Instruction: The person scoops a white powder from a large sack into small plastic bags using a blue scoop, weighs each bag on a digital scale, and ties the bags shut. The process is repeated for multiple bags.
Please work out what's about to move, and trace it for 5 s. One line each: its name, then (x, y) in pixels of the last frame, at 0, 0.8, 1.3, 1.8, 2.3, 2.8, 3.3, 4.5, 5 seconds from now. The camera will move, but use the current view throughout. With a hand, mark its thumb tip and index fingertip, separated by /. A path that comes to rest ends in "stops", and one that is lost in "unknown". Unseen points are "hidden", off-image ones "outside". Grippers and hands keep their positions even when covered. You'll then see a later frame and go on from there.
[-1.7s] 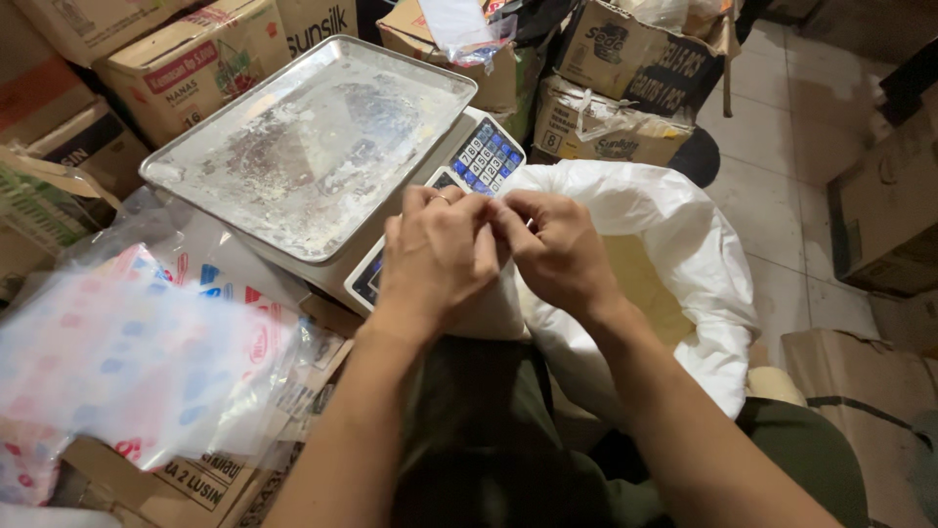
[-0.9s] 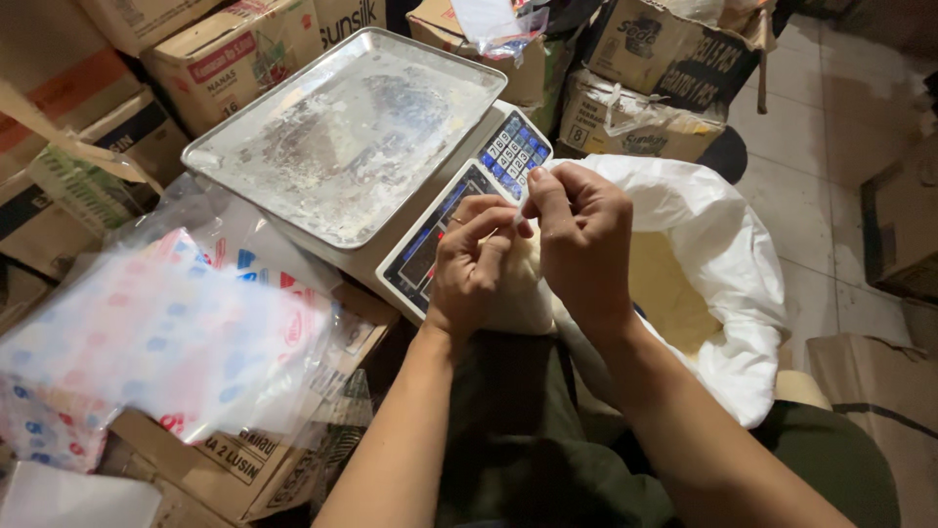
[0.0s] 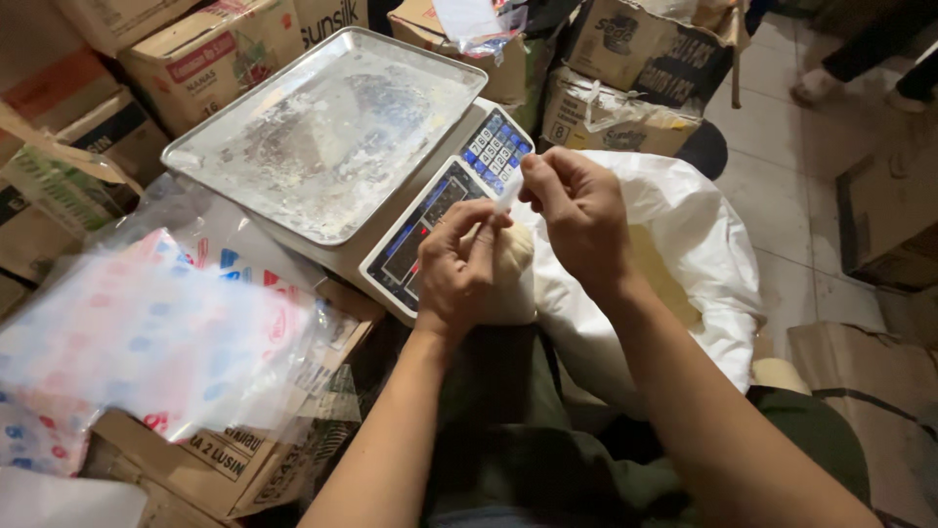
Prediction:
filled knotted plastic bag of powder: (509, 276) (578, 329) (589, 344) (357, 221) (216, 213) (171, 274) (150, 291) (183, 278) (202, 299)
clear plastic bag, initially empty: hidden hidden hidden hidden hidden hidden (155, 366) (117, 333) (117, 331)
left hand: (490, 222)/(503, 215) (571, 223)/(586, 240) (599, 246)/(609, 256) (296, 120)/(337, 147) (162, 234)/(191, 223) (193, 375)/(116, 329) (123, 392)/(136, 365) (46, 321)/(67, 321) (55, 327)/(79, 328)
right hand: (530, 160)/(525, 192) (586, 378)/(564, 305) (594, 381)/(574, 324) (361, 243)/(349, 213) (214, 224)/(231, 212) (167, 289)/(199, 253) (143, 294)/(176, 267) (217, 264)/(144, 254) (235, 284)/(186, 294)

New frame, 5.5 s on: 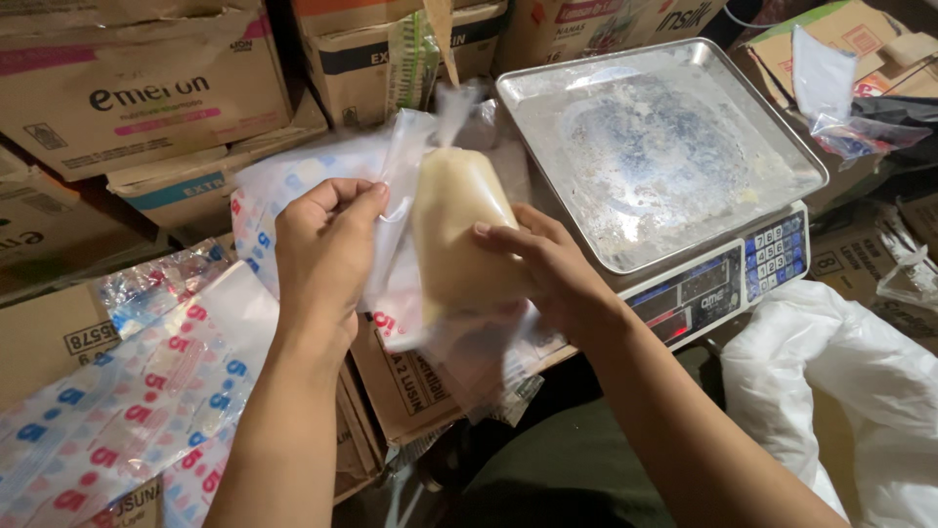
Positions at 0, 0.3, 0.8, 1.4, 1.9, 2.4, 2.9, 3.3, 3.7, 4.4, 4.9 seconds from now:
filled knotted plastic bag of powder: (462, 235) (448, 247) (480, 190) stops
clear plastic bag, initially empty: (403, 205) (411, 185) (457, 206) (479, 261) (473, 239) (480, 241) (522, 225) (536, 204) (505, 186) (524, 172) (534, 194)
left hand: (379, 189)/(385, 198) (382, 181)/(390, 190) (401, 191)/(418, 197) (527, 225)/(468, 218) (431, 187)/(447, 200) (406, 199)/(424, 198) (481, 208)/(461, 183) (495, 219)/(535, 232) (486, 219)/(534, 185) (485, 167)/(481, 173) (523, 190)/(511, 191)
right hand: (484, 230)/(479, 222) (471, 246)/(476, 229) (500, 210)/(478, 198) (480, 249)/(482, 249) (517, 230)/(545, 248) (543, 225)/(532, 220) (586, 218)/(598, 209) (520, 233)/(544, 207) (525, 268)/(535, 198) (586, 209)/(614, 212) (590, 202)/(593, 188)

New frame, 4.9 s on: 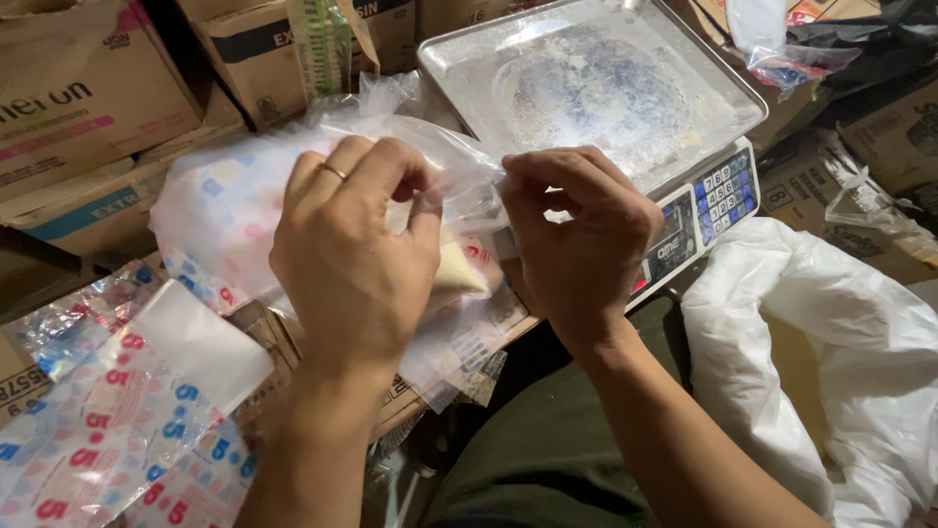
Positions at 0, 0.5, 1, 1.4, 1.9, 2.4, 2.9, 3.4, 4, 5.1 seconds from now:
clear plastic bag, initially empty: (447, 173) (474, 162) (474, 177) (512, 170) (502, 175) (503, 178) (495, 174) (511, 185) (501, 210) (509, 198)
left hand: (434, 170)/(418, 173) (469, 166)/(455, 183) (419, 174)/(395, 153) (487, 177)/(470, 177) (448, 182)/(452, 165) (467, 177)/(459, 186) (461, 169)/(472, 164) (484, 177)/(472, 170) (477, 171)/(472, 166) (474, 194)/(493, 154)
right hand: (510, 174)/(510, 158) (494, 198)/(523, 142) (531, 168)/(546, 124) (514, 185)/(560, 141) (560, 166)/(574, 94) (545, 178)/(587, 113) (508, 191)/(547, 104) (555, 158)/(585, 102) (495, 201)/(521, 120) (522, 203)/(519, 162)

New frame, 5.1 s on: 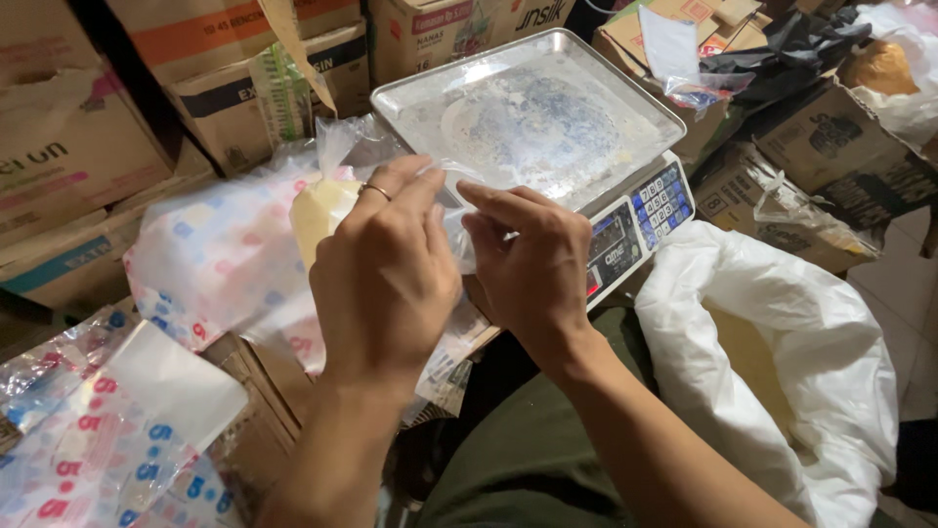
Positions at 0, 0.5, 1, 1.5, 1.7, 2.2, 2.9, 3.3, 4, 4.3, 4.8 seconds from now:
filled knotted plastic bag of powder: (325, 217) (325, 217) (325, 217) (318, 258) (310, 247) (305, 245) (342, 239) (443, 209) (760, 246) (916, 328) outside
clear plastic bag, initially empty: (454, 213) (408, 190) (304, 166) (205, 157) (185, 141) (200, 159) (216, 196) (291, 187) (604, 211) (763, 266) outside
left hand: (423, 211)/(435, 177) (349, 214)/(366, 151) (241, 204)/(237, 138) (179, 203)/(140, 134) (170, 201)/(126, 132) (186, 196)/(142, 147) (189, 226)/(133, 158) (263, 202)/(226, 137) (576, 230)/(590, 155) (727, 282)/(766, 213) outside
right hand: (468, 218)/(460, 183) (477, 211)/(460, 181) (371, 227)/(410, 171) (301, 259)/(386, 157) (291, 285)/(373, 160) (296, 311)/(364, 170) (338, 266)/(417, 160) (418, 229)/(506, 147) (659, 245)/(744, 186) (810, 312)/(885, 276) outside

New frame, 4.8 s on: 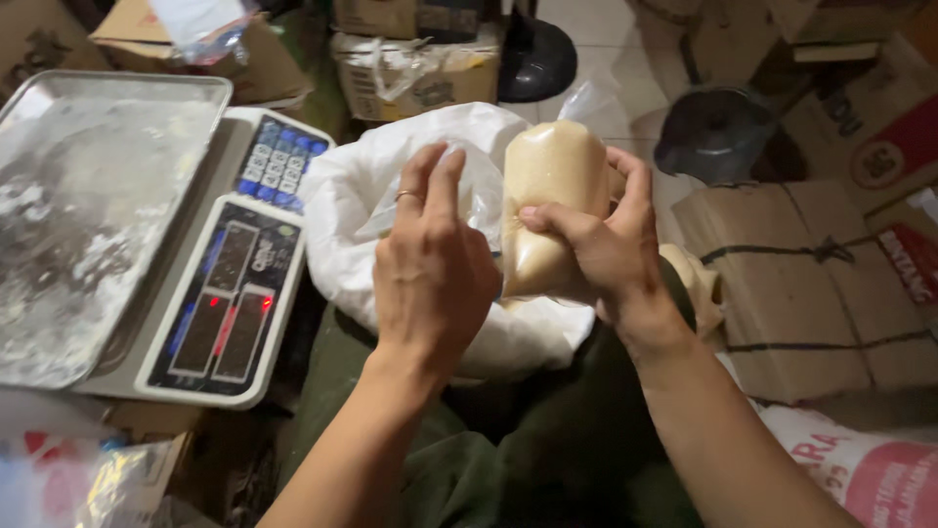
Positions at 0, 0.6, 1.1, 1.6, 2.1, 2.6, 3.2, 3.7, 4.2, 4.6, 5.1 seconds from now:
filled knotted plastic bag of powder: (555, 208) (664, 208) (609, 214) (601, 226) hidden hidden hidden hidden hidden hidden hidden
clear plastic bag, initially empty: (462, 198) (472, 228) (523, 231) (499, 227) (454, 199) (324, 154) (259, 176) (266, 179) (257, 175) (251, 177) (242, 176)
left hand: (460, 225)/(453, 146) (517, 237)/(521, 180) (506, 254)/(504, 197) (479, 241)/(473, 184) (427, 215)/(418, 160) (288, 185)/(267, 118) (222, 208)/(202, 149) (229, 208)/(212, 150) (222, 209)/(206, 155) (215, 208)/(200, 154) (204, 208)/(190, 151)
right hand: (529, 208)/(597, 147) (669, 176)/(682, 181) (621, 202)/(605, 205) (592, 225)/(584, 229) (623, 186)/(639, 166) (455, 260)/(464, 229) (413, 285)/(425, 229) (402, 273)/(408, 229) (445, 210)/(502, 179) (413, 221)/(453, 168) (399, 238)/(407, 179)

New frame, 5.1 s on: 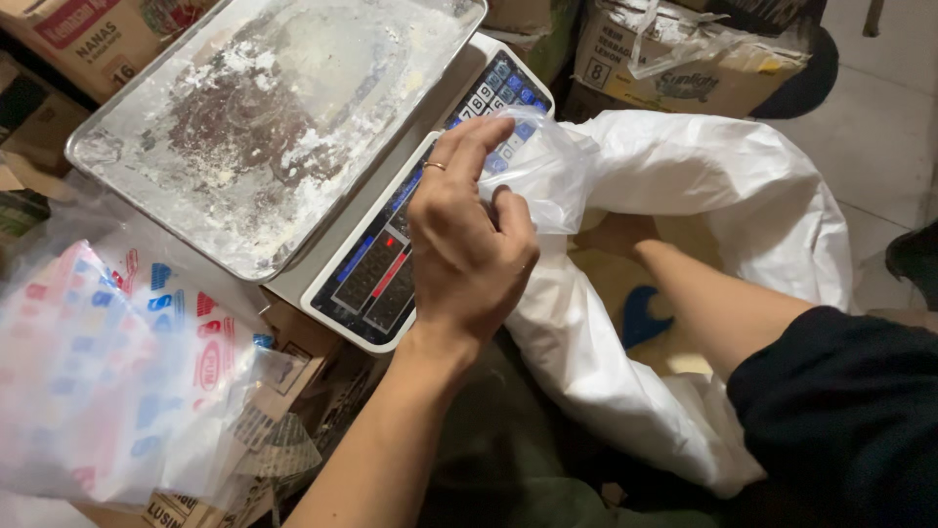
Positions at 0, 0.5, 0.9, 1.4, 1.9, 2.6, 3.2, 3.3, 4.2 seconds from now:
clear plastic bag, initially empty: (542, 172) (537, 171) (537, 172) (581, 199) (597, 231) (587, 255) (606, 239) (637, 241) (699, 297)
clear plastic scoop cup: hidden hidden hidden hidden (637, 333) (640, 310) (736, 233) (758, 219) outside
left hand: (488, 190)/(503, 121) (481, 188)/(494, 120) (485, 193)/(496, 122) (526, 221)/(542, 141) (534, 246)/(557, 166) (537, 273)/(550, 197) (574, 257)/(564, 193) (613, 247)/(604, 190) (825, 263)/(816, 245)
right hand: (571, 241)/(607, 183) (539, 252)/(546, 195) (540, 286)/(535, 230) (546, 313)/(542, 251) (657, 375)/(650, 319) (684, 320)/(682, 315) (817, 267)/(778, 231) (857, 249)/(808, 206) outside

